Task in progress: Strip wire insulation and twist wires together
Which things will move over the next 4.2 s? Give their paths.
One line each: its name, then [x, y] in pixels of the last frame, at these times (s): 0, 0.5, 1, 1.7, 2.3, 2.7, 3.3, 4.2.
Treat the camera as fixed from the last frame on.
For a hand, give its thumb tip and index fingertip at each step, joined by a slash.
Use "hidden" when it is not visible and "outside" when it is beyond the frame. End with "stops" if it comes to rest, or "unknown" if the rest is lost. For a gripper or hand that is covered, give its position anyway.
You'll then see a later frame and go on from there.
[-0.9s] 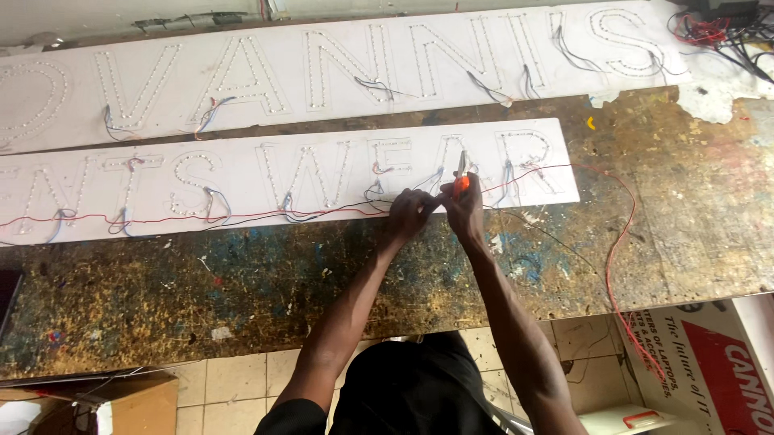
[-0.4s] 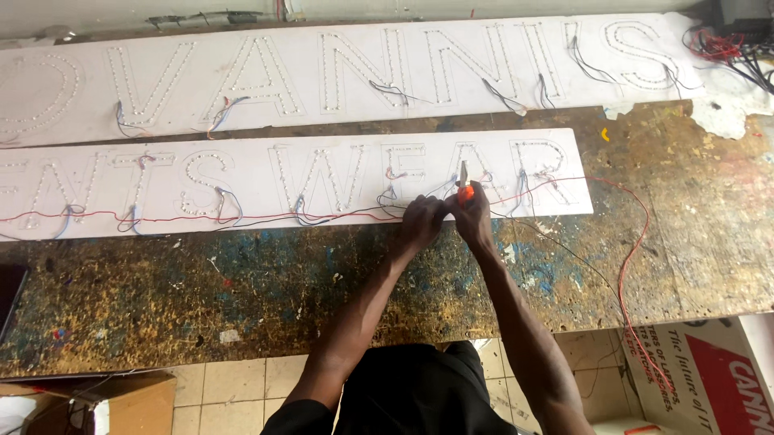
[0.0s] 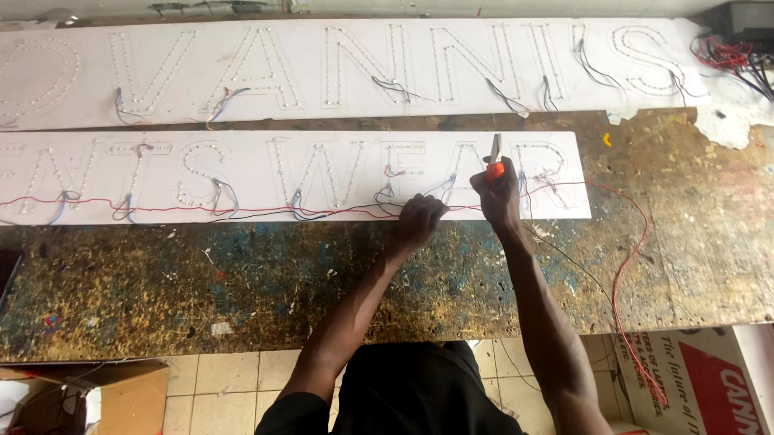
orange-handled pliers: [495, 163] [466, 204] [467, 220] [440, 229] [443, 221] [434, 221] [432, 212] [439, 216]
long red wire: [457, 208] [446, 210] [432, 206] [445, 203] [447, 201] [445, 204] [445, 205] [452, 206]
long thin black wire: [469, 209] [469, 209] [469, 209] [439, 217] [439, 212] [432, 211] stops
left hand: [447, 210]/[445, 215] [442, 227]/[450, 195] [415, 219]/[418, 207] [424, 206]/[440, 179] [438, 213]/[437, 210] [410, 206]/[419, 202] [401, 194]/[407, 191] [401, 196]/[407, 192]
right hand: [473, 178]/[483, 161] [447, 218]/[458, 202] [461, 229]/[462, 221] [435, 228]/[432, 222] [431, 229]/[428, 223] [419, 225]/[421, 217] [417, 229]/[416, 219] [425, 229]/[431, 218]

